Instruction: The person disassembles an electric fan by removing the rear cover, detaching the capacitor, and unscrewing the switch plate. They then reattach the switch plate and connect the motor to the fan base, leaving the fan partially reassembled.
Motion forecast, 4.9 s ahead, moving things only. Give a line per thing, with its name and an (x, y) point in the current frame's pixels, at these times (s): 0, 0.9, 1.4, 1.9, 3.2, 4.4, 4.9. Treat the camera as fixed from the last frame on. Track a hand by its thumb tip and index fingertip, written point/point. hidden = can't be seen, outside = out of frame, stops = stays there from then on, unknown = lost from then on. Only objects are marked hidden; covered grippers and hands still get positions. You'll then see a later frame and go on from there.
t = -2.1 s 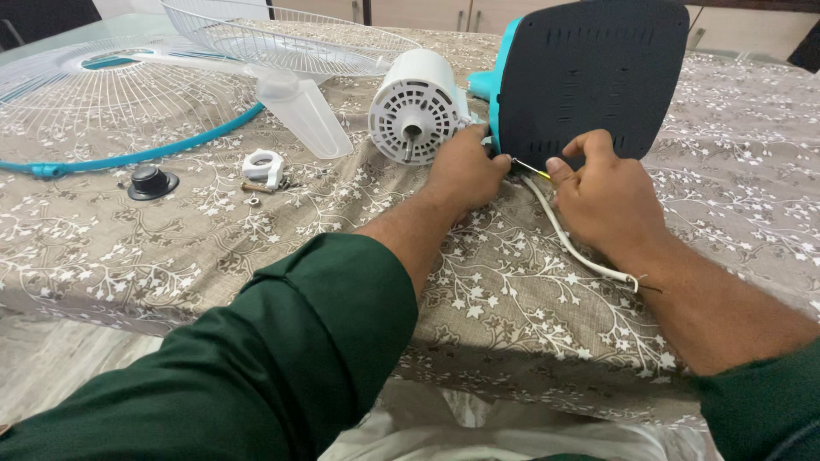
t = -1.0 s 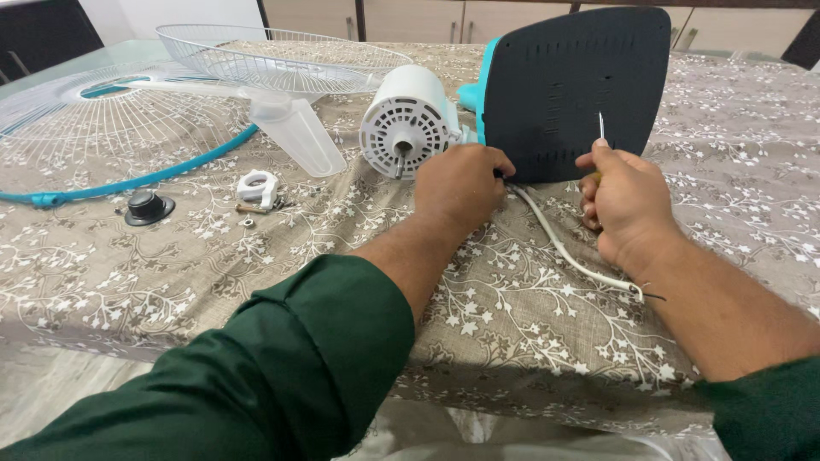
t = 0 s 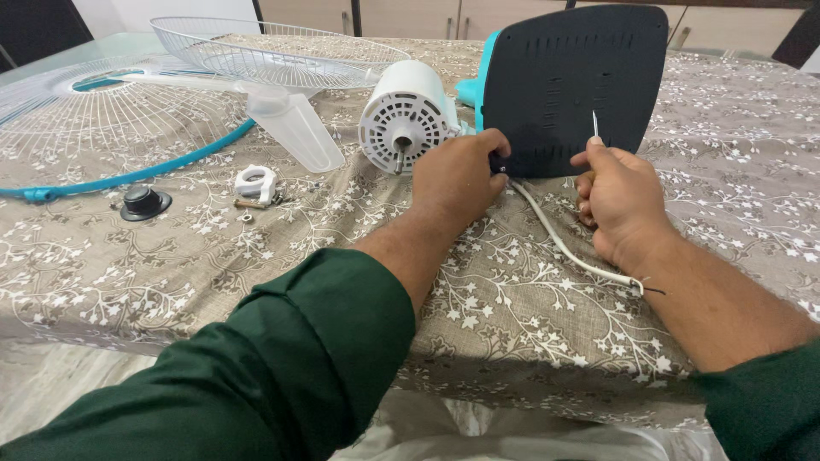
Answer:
yellow-handled screwdriver: (596, 134) (593, 136) (593, 136) (564, 162) (603, 79) (667, 118) (653, 158)
black base cover plate: (573, 88) (573, 88) (573, 88) (573, 88) (573, 88) (568, 112) (628, 105)
left hand: (499, 180)/(500, 159) (501, 181)/(498, 166) (512, 176)/(492, 174) (508, 181)/(494, 173) (329, 159)/(323, 148) (533, 162)/(477, 124) (548, 178)/(535, 124)
right hand: (593, 142)/(576, 165) (592, 147)/(573, 169) (591, 143)/(573, 168) (538, 177)/(550, 194) (557, 112)/(583, 115) (601, 133)/(643, 133) (698, 82)/(645, 98)

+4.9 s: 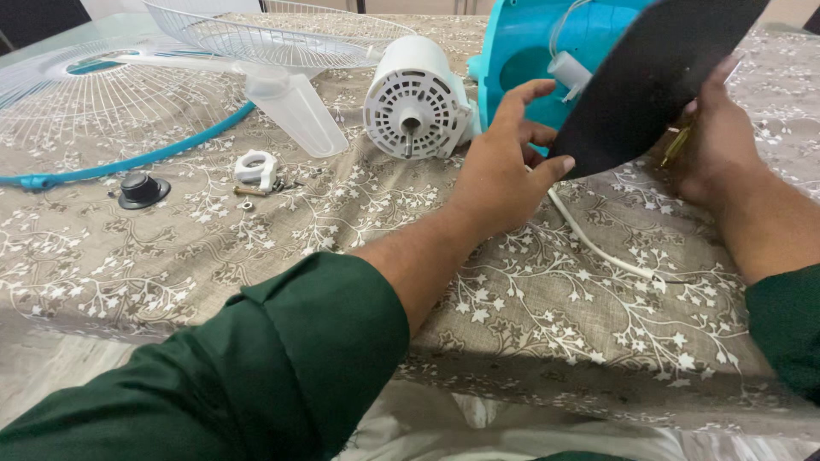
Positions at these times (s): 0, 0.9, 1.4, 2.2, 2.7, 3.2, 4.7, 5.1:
yellow-handled screwdriver: (678, 141) (691, 118) (699, 106) (770, 92) (743, 81) (806, 29) (549, 132) (546, 138)
black base cover plate: (660, 79) (774, 114) (785, 143) stops
turquoise fan base: (557, 58) (557, 58) (590, 71) (621, 77) (613, 80) (617, 70) stops
white cylindrical capacitor: (570, 72) (570, 72) (570, 72) (570, 72) (570, 72) (570, 72) (570, 72) (589, 86)
left hand: (564, 162)/(551, 104) (518, 145)/(500, 134) (510, 147)/(480, 134) (518, 145)/(495, 124) (535, 158)/(520, 153) (558, 164)/(534, 154) (533, 152)/(533, 133) (546, 157)/(532, 133)
right hand: (732, 56)/(670, 75) (807, 67)/(804, 72) (662, 104)/(672, 105) (723, 67)/(731, 80) (700, 69)/(684, 85) (799, 26)/(753, 55) (625, 91)/(558, 113) (613, 79)/(555, 108)

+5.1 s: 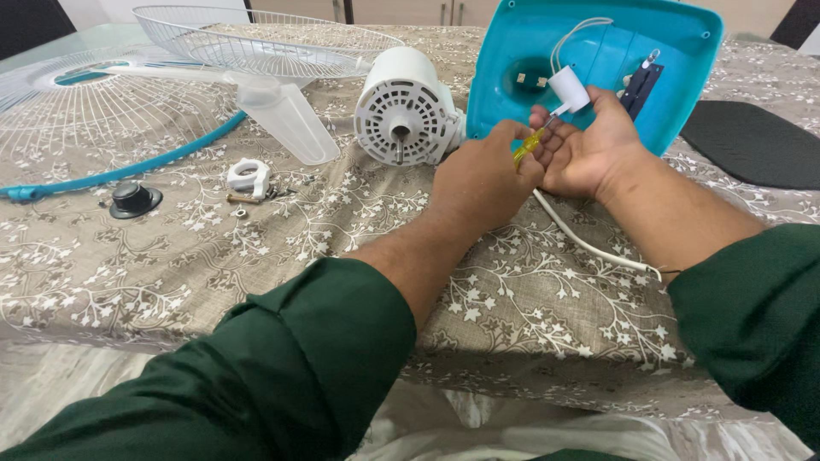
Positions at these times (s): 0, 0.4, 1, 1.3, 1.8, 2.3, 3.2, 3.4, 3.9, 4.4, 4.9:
yellow-handled screwdriver: (532, 140) (531, 128) (543, 117) (537, 124) (539, 139) (541, 152) (537, 148) (536, 155) (536, 158) (536, 152) (542, 137)
left hand: (532, 158)/(518, 135) (531, 129)/(530, 159) (537, 110)/(529, 130) (533, 108)/(542, 115) (543, 120)/(551, 125) (550, 128)/(540, 147) (547, 124)/(548, 141) (546, 131)/(543, 147) (545, 132)/(552, 147) (543, 129)/(557, 148) (547, 143)/(553, 159)

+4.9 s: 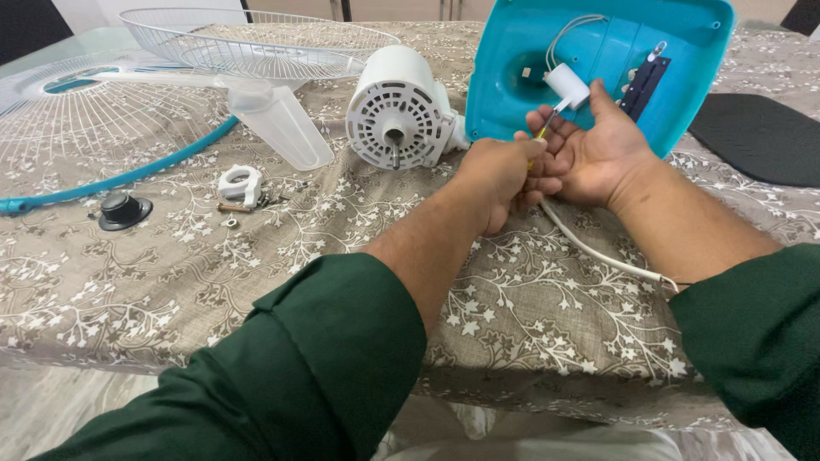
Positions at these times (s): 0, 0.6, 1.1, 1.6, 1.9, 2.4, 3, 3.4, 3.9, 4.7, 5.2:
yellow-handled screwdriver: (538, 141) (536, 148) (536, 150) (532, 154) (528, 156) (495, 120) (331, 193) (243, 224) (241, 229) (238, 231) (248, 229)
white cylindrical capacitor: (568, 86) (560, 84) (563, 88) (532, 114) (538, 107) (528, 109) (373, 176) (298, 193) (298, 202) (291, 198) (305, 197)
left hand: (543, 148)/(550, 163) (538, 129)/(549, 155) (538, 122)/(552, 143) (533, 125)/(550, 121) (539, 126)/(545, 144) (518, 149)/(491, 153) (377, 196)/(356, 165) (297, 222)/(270, 186) (264, 221)/(266, 199) (282, 220)/(261, 194) (294, 229)/(277, 197)
right hand: (604, 83)/(545, 115) (594, 73)/(542, 113) (596, 79)/(540, 118) (558, 105)/(538, 122) (559, 103)/(546, 120) (547, 104)/(541, 127) (390, 212)/(390, 233) (319, 218)/(306, 231) (299, 225)/(300, 243) (310, 217)/(295, 235) (326, 222)/(311, 222)

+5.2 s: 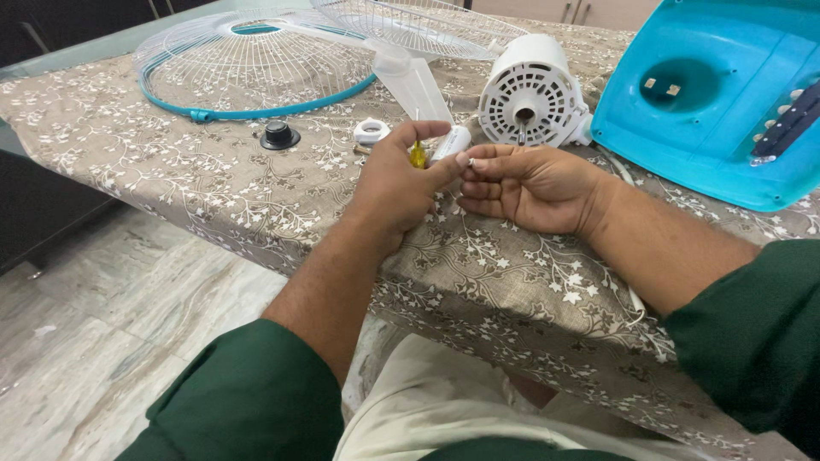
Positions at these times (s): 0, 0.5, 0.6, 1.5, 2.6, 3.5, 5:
yellow-handled screwdriver: (418, 152) (423, 147) (423, 148) (406, 159) (618, 148) (748, 177) hidden
turquoise fan base: (715, 99) (715, 99) (715, 99) (715, 99) (715, 99) (740, 97) (745, 92)
white cylindrical capacitor: (451, 143) (460, 136) (459, 135) (434, 165) (422, 164) stops
left hand: (461, 159)/(445, 131) (468, 151)/(454, 131) (468, 149)/(454, 129) (434, 184)/(424, 144) (632, 181)/(608, 158) (746, 200)/(717, 190) (754, 165)/(756, 194)
right hand: (482, 162)/(467, 160) (491, 156)/(483, 156) (490, 157)/(483, 154) (477, 192)/(473, 176) (680, 167)/(677, 169) (792, 139)/(792, 121) (792, 131)/(797, 121)

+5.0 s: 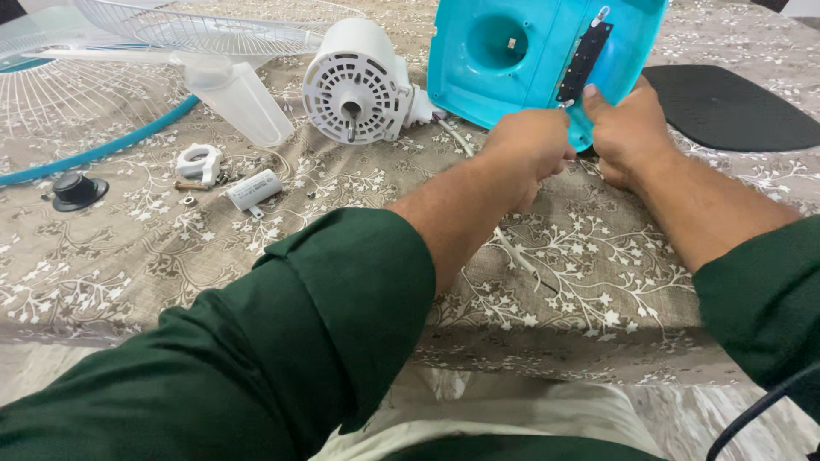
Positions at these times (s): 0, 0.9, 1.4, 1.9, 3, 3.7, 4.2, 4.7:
yellow-handled screwdriver: hidden hidden hidden (549, 146) (555, 144) (556, 141) (550, 144) (547, 124)
left hand: (561, 125)/(570, 151) (557, 123)/(568, 140) (564, 115)/(564, 137) (555, 119)/(560, 140) (547, 122)/(565, 134) (545, 118)/(569, 130) (559, 108)/(539, 154) (555, 132)/(539, 162)
right hand: (585, 85)/(589, 75) (585, 91)/(588, 74) (580, 94)/(583, 78) (581, 91)/(583, 79) (582, 88)/(582, 77) (595, 81)/(588, 121) (553, 105)/(581, 136) (609, 85)/(654, 76)

